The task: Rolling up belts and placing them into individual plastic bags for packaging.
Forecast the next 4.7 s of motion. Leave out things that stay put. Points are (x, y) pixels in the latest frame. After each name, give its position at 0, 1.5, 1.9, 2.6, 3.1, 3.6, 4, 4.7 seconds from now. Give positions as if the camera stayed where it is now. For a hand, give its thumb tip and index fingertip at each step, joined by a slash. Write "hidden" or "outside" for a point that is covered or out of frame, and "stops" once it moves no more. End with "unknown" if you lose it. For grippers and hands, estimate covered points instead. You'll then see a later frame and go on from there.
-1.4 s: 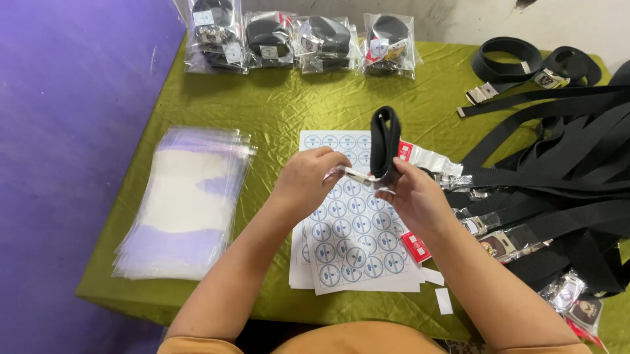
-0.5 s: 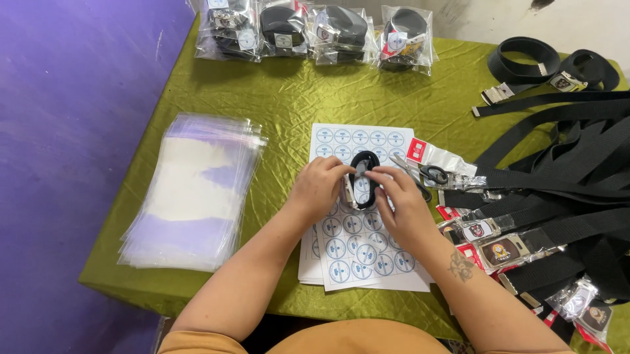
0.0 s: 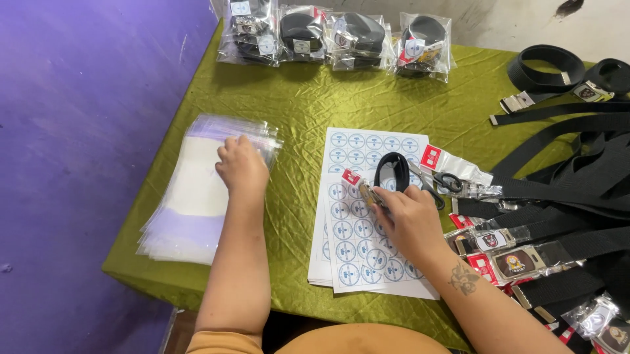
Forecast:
rolled black belt with yellow buckle and red tag: (386, 179) (393, 179) (413, 168) (383, 165) (383, 176) (385, 180) (391, 180) (406, 182)
clear plastic bag: (212, 189) (271, 117) (307, 174) stops
left hand: (256, 155)/(245, 146) (287, 133)/(291, 133) (364, 193)/(361, 186) (373, 173)/(376, 171) (370, 175)/(376, 177) (380, 184)/(384, 185) (379, 184)/(387, 184) (381, 189)/(392, 188)
right hand: (375, 203)/(374, 188) (376, 202)/(381, 183) (400, 189)/(408, 167) (404, 187)/(405, 161) (397, 196)/(396, 174) (396, 199)/(393, 167) (397, 213)/(395, 170) (412, 187)/(424, 155)

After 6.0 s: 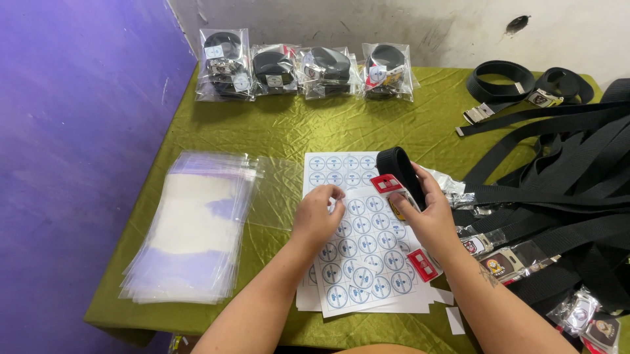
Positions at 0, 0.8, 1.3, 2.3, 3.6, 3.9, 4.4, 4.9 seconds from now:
rolled black belt with yellow buckle and red tag: (399, 181) (393, 187) (396, 185) (364, 208) (363, 209) (357, 211) (366, 207) (370, 203)
clear plastic bag: (287, 195) (301, 175) (285, 170) (317, 171) (304, 175) (305, 175) (313, 165) (325, 155)
left hand: (339, 204)/(342, 199) (331, 204)/(335, 198) (309, 196)/(322, 190) (337, 206)/(343, 194) (337, 201)/(339, 194) (331, 195)/(331, 188) (348, 198)/(354, 194) (366, 212)/(373, 206)
right hand: (390, 197)/(407, 163) (387, 200)/(401, 164) (391, 203)/(404, 165) (362, 228)/(366, 188) (366, 218)/(366, 201) (355, 234)/(359, 206) (360, 227)/(365, 206) (363, 220)/(372, 200)

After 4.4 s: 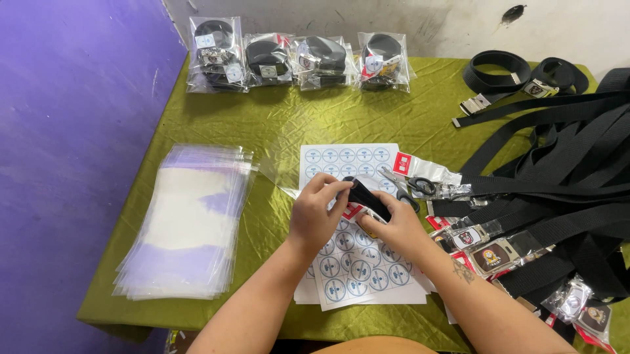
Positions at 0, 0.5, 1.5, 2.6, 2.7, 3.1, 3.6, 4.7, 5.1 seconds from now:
rolled black belt with yellow buckle and red tag: (364, 200) (368, 196) (362, 201) (365, 194) (365, 196) (349, 190) (348, 183) (373, 214) (378, 209)
clear plastic bag: (310, 157) (322, 147) (319, 156) (308, 151) (312, 154) (307, 161) (308, 153) (350, 176) (366, 166)
left hand: (345, 191)/(352, 187) (364, 205)/(371, 199) (352, 190)/(349, 163) (340, 185)/(339, 169) (347, 187)/(347, 177) (335, 182)/(337, 183) (343, 190)/(343, 177) (367, 219)/(373, 210) (365, 207)/(372, 201)
right hand: (358, 220)/(362, 199) (361, 213)/(370, 193) (359, 221)/(366, 186) (361, 213)/(371, 174) (362, 212)/(382, 175) (352, 222)/(373, 196) (364, 212)/(358, 201) (388, 194)/(389, 187) (391, 197)/(384, 196)

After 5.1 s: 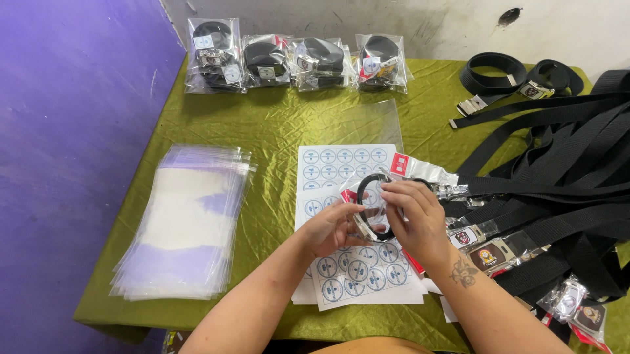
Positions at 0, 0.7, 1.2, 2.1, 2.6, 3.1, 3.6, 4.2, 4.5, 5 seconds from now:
rolled black belt with yellow buckle and red tag: (374, 207) (358, 178) (359, 172) (361, 169) (348, 179) (364, 167) (373, 169) (373, 171) (346, 185) (350, 180)
clear plastic bag: (362, 165) (341, 148) (337, 144) (336, 144) (326, 152) (355, 142) (363, 141) (369, 154) (341, 168) (347, 170)
left hand: (361, 206)/(368, 200) (332, 177)/(346, 176) (325, 173)/(345, 164) (370, 204)/(353, 181) (337, 181)/(330, 160) (377, 211)/(339, 168) (364, 200)/(355, 185) (333, 188)/(335, 166) (336, 183)/(328, 163) (354, 200)/(342, 178)
right hand: (387, 195)/(379, 194) (380, 220)/(383, 215) (360, 204)/(373, 198) (365, 207)/(363, 188) (352, 218)/(352, 195) (373, 199)/(372, 191) (391, 185)/(379, 179) (375, 202)/(372, 194) (352, 221)/(353, 207) (356, 210)/(355, 204)

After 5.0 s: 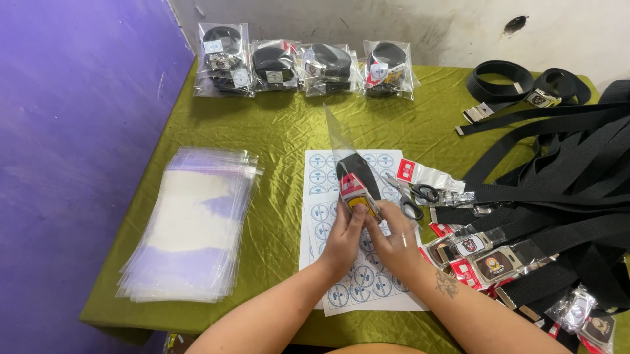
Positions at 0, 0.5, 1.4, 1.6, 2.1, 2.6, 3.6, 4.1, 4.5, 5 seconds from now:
rolled black belt with yellow buckle and red tag: (357, 185) (356, 187) (361, 184) (362, 183) (366, 182) (363, 179) (361, 184) (361, 183) (340, 197) (338, 185)
clear plastic bag: (354, 175) (353, 181) (364, 187) (366, 187) (375, 193) (372, 199) (371, 199) (376, 200) (355, 204) (356, 196)
left hand: (361, 205)/(348, 183) (306, 185)/(331, 163) (323, 198)/(333, 173) (324, 201)/(332, 172) (345, 209)/(344, 182) (327, 194)/(343, 178) (346, 192)/(337, 181) (340, 193)/(350, 181) (312, 170)/(299, 159) (306, 189)/(295, 178)
right hand: (363, 215)/(361, 209) (359, 221)/(359, 211) (363, 216)/(364, 202) (363, 214)/(366, 201) (364, 216)/(369, 202) (371, 213)/(355, 193) (369, 216)/(372, 181) (369, 210)/(369, 190) (366, 216)/(366, 201) (384, 206)/(377, 186)

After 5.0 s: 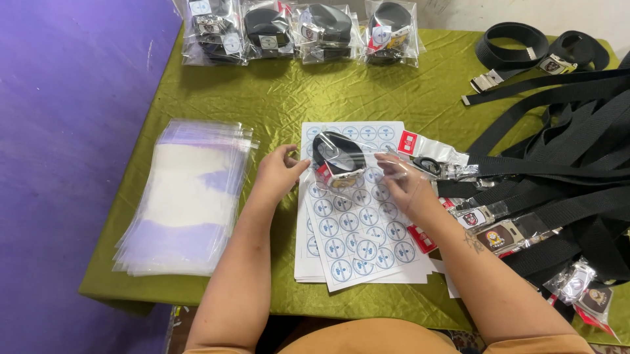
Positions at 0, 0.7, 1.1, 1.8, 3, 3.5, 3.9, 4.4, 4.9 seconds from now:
rolled black belt with yellow buckle and red tag: (339, 159) (329, 159) (315, 145) stops
clear plastic bag: (356, 171) (349, 168) (341, 148) (329, 146) stops
black-handled scissors: (421, 167) (421, 167) (421, 167) (415, 174) (469, 123) (464, 126) (466, 123) (398, 204) (372, 221)
round blue-and-white logo sticker: hidden hidden (367, 250) (365, 248) (422, 169) (426, 170) (420, 179) (347, 167) (361, 194)
left hand: (306, 164)/(294, 152) (289, 167)/(288, 161) (277, 151)/(271, 141) (366, 263)/(368, 233) (399, 197)/(416, 173) (417, 176)/(415, 163) (410, 173)/(416, 165) (335, 166)/(332, 157) (349, 191)/(348, 178)
right hand: (385, 180)/(378, 159) (403, 175)/(387, 151) (429, 154)/(419, 127) (429, 176)/(430, 170) (477, 125)/(462, 121) (470, 127)/(455, 122) (475, 126)/(456, 124) (406, 205)/(406, 202) (372, 199)/(369, 196)

